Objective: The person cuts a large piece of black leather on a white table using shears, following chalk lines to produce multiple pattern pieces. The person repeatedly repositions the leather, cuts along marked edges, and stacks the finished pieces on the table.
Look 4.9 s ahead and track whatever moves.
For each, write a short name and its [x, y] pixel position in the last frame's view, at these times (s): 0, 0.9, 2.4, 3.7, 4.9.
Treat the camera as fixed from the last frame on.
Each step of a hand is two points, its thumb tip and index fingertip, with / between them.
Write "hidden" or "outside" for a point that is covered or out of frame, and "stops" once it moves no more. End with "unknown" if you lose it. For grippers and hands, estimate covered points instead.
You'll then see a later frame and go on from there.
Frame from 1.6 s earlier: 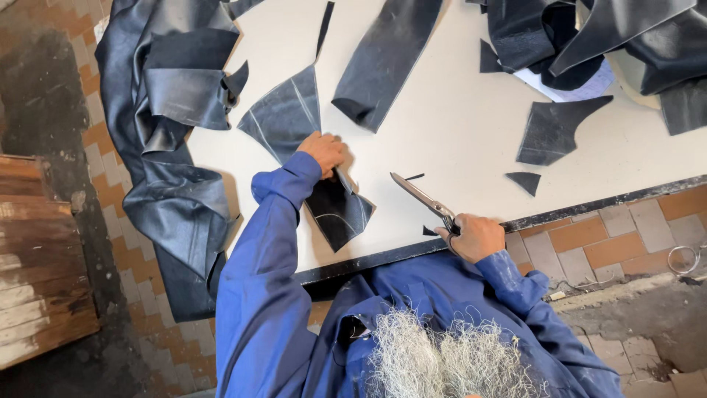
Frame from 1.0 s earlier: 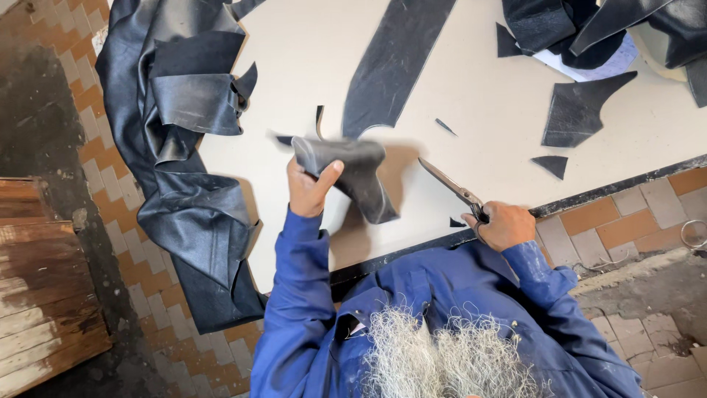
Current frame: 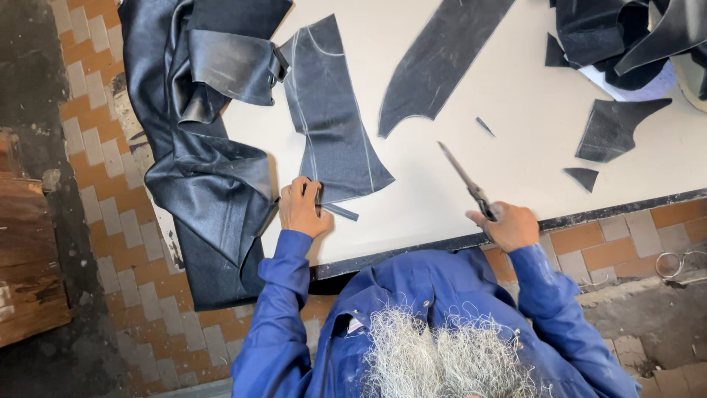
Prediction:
large metal shears: [476, 192] [422, 252] [372, 244] [368, 244] [353, 208]
chalk-marked black leather piece: [329, 116] [347, 138] [347, 152] [350, 150] [338, 141]
left hand: [324, 207]/[318, 187] [352, 228]/[343, 212] [346, 224]/[348, 220] [346, 225]/[347, 222] [344, 235]/[346, 235]
right hand: [467, 216]/[493, 228] [440, 266]/[446, 289] [374, 254]/[379, 279] [368, 260]/[377, 282] [358, 212]/[364, 241]

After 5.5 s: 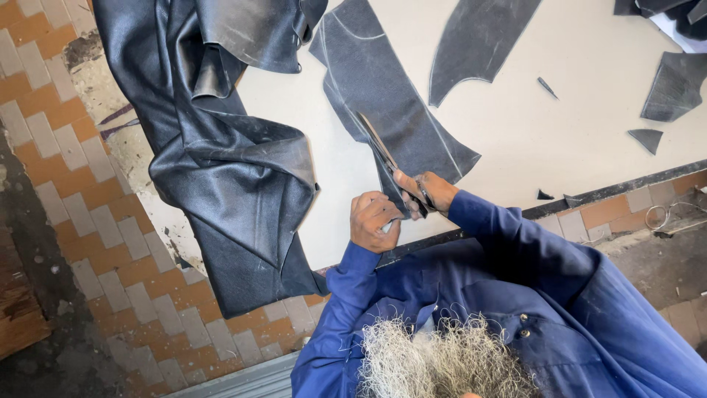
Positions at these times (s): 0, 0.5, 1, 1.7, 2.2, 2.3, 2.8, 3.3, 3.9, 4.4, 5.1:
large metal shears: [392, 166] [386, 162] [370, 149] [350, 126] [343, 106] [342, 108] [335, 89] [335, 96] [331, 83] [479, 138] [535, 197]
long thin leather strip: [390, 190] [386, 190] [375, 189] [358, 191] [355, 190] [354, 193] [351, 190] [352, 192] [352, 192] [346, 233] [346, 233]
left hand: [396, 218]/[401, 214] [392, 221]/[397, 217] [383, 226]/[386, 223] [364, 233]/[366, 231] [359, 237]/[362, 235] [359, 238]/[362, 236] [357, 241]/[359, 238] [360, 243]/[360, 240] [364, 256]/[365, 252] [382, 266]/[378, 263] [440, 193]/[443, 184]
right hand: [397, 175]/[409, 202] [389, 171]/[409, 198] [374, 160]/[389, 187] [350, 137]/[363, 167] [343, 112]/[353, 145] [340, 116]/[352, 147] [335, 102]/[348, 136] [334, 112]/[347, 141] [334, 89]/[340, 124] [478, 156]/[489, 178] [548, 218]/[557, 234]

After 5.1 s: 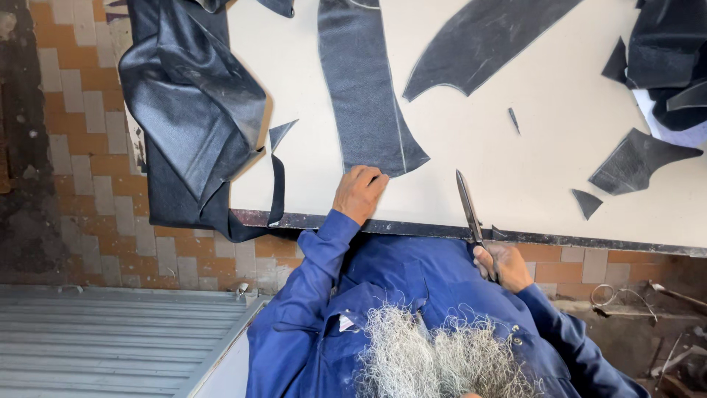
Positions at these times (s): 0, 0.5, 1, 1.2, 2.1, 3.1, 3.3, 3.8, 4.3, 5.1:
large metal shears: [473, 224] [435, 218] [427, 210] [428, 212] [422, 193] [416, 177] [418, 176] [417, 178] [411, 173] [432, 204]
chalk-marked black leather piece: [362, 88] [369, 101] [372, 105] [373, 104] [375, 109] [370, 103] [372, 102] [372, 109] [375, 115] [351, 154]
tapered triangular leather offcut: hidden [435, 171] [435, 171] [435, 171] [435, 171] [435, 171] [435, 171] [435, 171] [436, 170] [469, 161]
left hand: [382, 185]/[386, 177] [395, 195]/[399, 188] [396, 196]/[400, 190] [397, 194]/[401, 190] [398, 206]/[402, 203] [396, 211]/[401, 205] [397, 212]/[401, 206] [386, 215]/[390, 207] [386, 221]/[392, 211] [361, 179]/[362, 175]
right hand: [475, 246]/[478, 264] [439, 246]/[452, 265] [429, 236]/[438, 257] [429, 239]/[437, 256] [422, 207]/[432, 232] [414, 191]/[426, 218] [414, 192]/[423, 219] [418, 184]/[419, 216] [410, 183]/[416, 212] [438, 219]/[457, 237]

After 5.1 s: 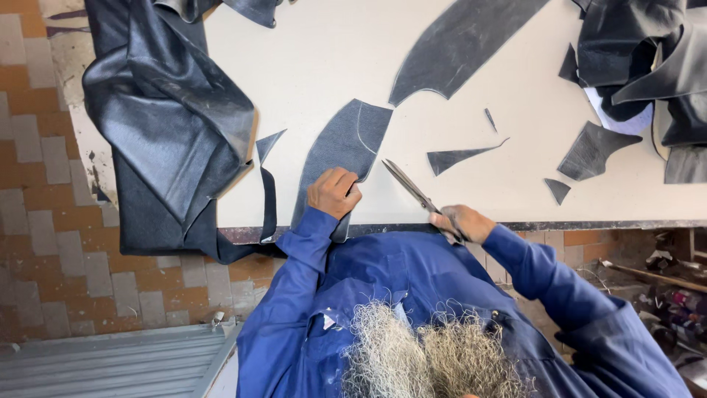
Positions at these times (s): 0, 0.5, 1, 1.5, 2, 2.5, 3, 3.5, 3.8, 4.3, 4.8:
large metal shears: [425, 201] [400, 172] [386, 188] [371, 201] [363, 153] [354, 146] [512, 147] stops
chalk-marked black leather piece: [337, 160] [334, 160] [333, 158] [329, 153] [326, 153] [326, 148] [345, 180] [467, 30] outside [463, 44] [462, 100]
left hand: [352, 183]/[354, 179] [351, 185]/[352, 181] [348, 184]/[347, 178] [339, 180]/[338, 173] [333, 181]/[338, 175] [330, 175]/[334, 171] [344, 160]/[331, 143] [477, 41]/[486, 10] [424, 26]/[441, 19] [408, 82]/[389, 59] [416, 153]/[404, 134]
right hand: [429, 216]/[446, 232] [397, 186]/[423, 203] [382, 201]/[393, 224] [374, 209]/[367, 234] [362, 154]/[345, 186] [347, 150]/[334, 181] [475, 180]/[500, 163] [485, 89]/[486, 64] outside outside outside

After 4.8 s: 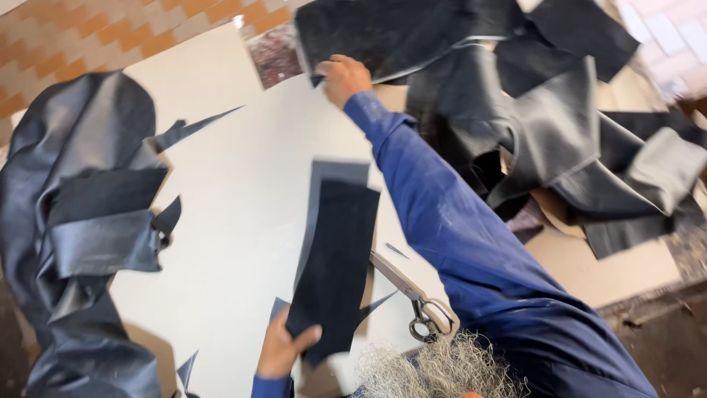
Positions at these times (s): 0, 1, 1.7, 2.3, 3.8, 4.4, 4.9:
chalk-marked black leather piece: [337, 271] [315, 371] [307, 359] [261, 269] [265, 264] stops
long dark leather panel with curved notch: [315, 227] [297, 335] [302, 363] [252, 270] hidden hidden hidden
wide flared black leather panels: [403, 33] [259, 273] stops
broad floppy black leather scrap: [635, 171] [635, 171] [635, 171] [635, 171] [635, 171] [468, 297] [468, 203]
long grey-black notched leather panel: [652, 122] [652, 122] [652, 122] [652, 122] [652, 122] [652, 122] [656, 135]
left hand: [318, 331]/[308, 308] outside outside [202, 354]/[181, 344] [376, 348]/[372, 343] [443, 288]/[447, 271] [492, 239]/[490, 213]
right hand: [315, 73]/[301, 62] [325, 319]/[333, 293] [332, 315]/[339, 303] [250, 295]/[240, 284] [606, 224]/[652, 191] [519, 334]/[511, 302] outside

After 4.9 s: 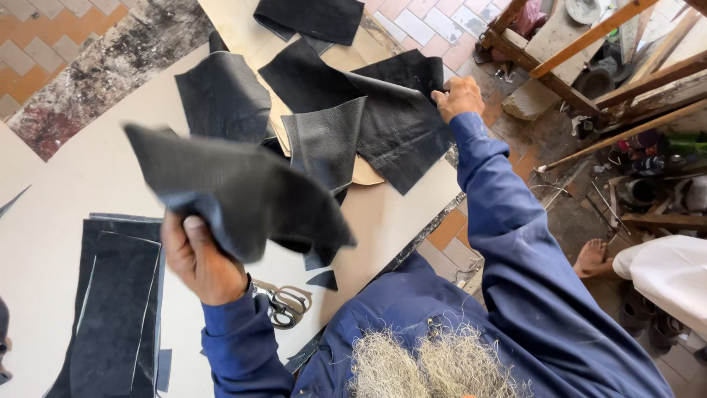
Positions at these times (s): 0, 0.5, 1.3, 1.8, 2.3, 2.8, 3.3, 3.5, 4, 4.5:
wide flared black leather panels: [114, 315] [114, 315] [114, 315] [114, 315] [114, 315] [114, 315] [147, 372] [143, 381] [108, 283] [112, 249]
broad floppy black leather scrap: [237, 193] [240, 142] stops
long grey-black notched leather panel: [409, 73] [317, 102] [234, 290] [220, 332] [190, 348] [125, 306] [130, 302] [119, 305] [132, 233] [143, 234]
left hand: [206, 223]/[200, 203] [276, 255]/[277, 239] [230, 346]/[229, 334] outside outside outside [99, 391]/outside [85, 392]/outside [51, 341]/[54, 342] [57, 282]/[64, 280]
right hand: [430, 86]/[442, 82] [332, 106]/[341, 98] [238, 341]/[230, 324] [292, 280]/[292, 269] [211, 270]/[210, 257] [190, 240]/[194, 226] [275, 314]/[266, 293] stops

